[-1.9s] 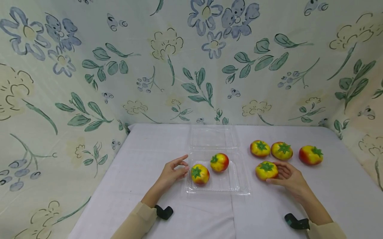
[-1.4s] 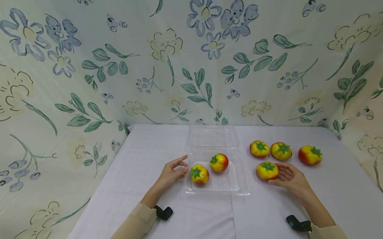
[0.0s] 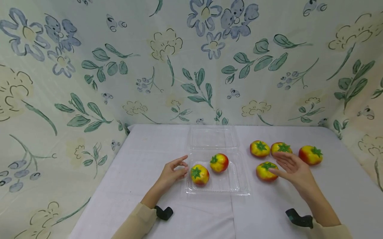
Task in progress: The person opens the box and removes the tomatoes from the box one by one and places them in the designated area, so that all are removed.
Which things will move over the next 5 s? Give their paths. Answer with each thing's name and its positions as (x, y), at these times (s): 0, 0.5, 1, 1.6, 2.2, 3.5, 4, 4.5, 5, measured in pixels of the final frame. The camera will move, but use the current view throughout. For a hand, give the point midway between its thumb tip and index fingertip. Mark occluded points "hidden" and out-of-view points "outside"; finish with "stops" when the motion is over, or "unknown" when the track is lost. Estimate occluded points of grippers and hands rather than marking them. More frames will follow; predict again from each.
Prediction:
right hand: (277, 160) (265, 161) (256, 161) (246, 161) (235, 161) (224, 162) stops

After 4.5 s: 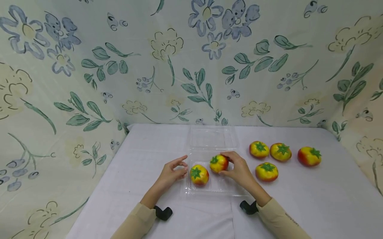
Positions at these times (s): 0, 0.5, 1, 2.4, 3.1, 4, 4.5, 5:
yellow-red tomato: (219, 164) (219, 165) (218, 164) (221, 161) (228, 160) (238, 159) (244, 158) (248, 159)
right hand: (223, 164) (223, 165) (223, 164) (225, 161) (233, 161) (244, 159) (251, 158) (256, 159)

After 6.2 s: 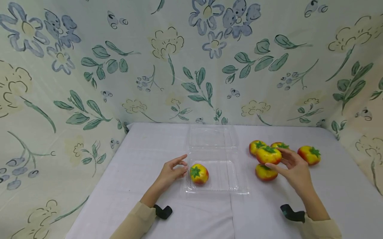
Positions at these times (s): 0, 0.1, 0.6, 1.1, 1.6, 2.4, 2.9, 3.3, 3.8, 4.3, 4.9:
yellow-red tomato: (269, 155) (270, 155) (280, 156) (287, 159) (289, 162) (290, 167) (290, 169) (290, 169) (291, 170) (292, 172) (292, 174)
right hand: (277, 156) (280, 156) (289, 157) (295, 159) (297, 163) (299, 167) (299, 168) (298, 169) (299, 170) (299, 171) (299, 166)

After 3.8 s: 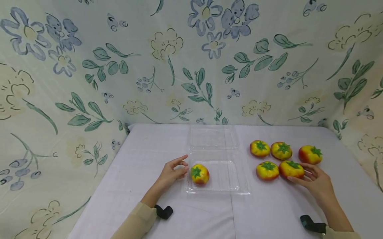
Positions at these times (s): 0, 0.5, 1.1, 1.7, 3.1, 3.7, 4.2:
right hand: (300, 170) (301, 170) (300, 166) (291, 161) (236, 172) (221, 173) (214, 175)

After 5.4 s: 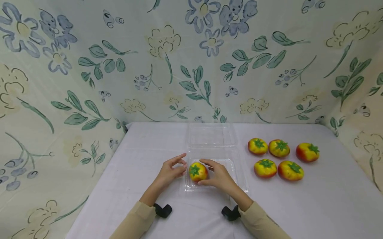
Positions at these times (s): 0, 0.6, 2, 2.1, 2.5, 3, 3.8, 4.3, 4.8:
yellow-red tomato: (198, 173) (198, 173) (206, 169) (207, 169) (212, 169) (217, 168) (228, 166) (238, 163) (248, 158)
right hand: (201, 172) (200, 174) (209, 169) (210, 169) (215, 169) (221, 168) (233, 167) (243, 163) (255, 158)

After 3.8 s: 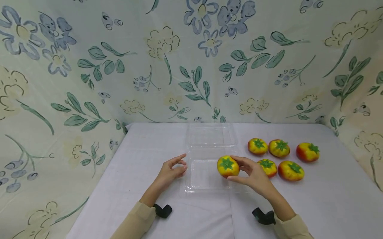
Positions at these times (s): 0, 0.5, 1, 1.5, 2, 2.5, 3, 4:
yellow-red tomato: (228, 167) (238, 164) (248, 158) (256, 156) (268, 156) (283, 154) (293, 155) (306, 156)
right hand: (233, 167) (243, 163) (254, 159) (263, 156) (276, 155) (291, 153) (301, 154) (316, 156)

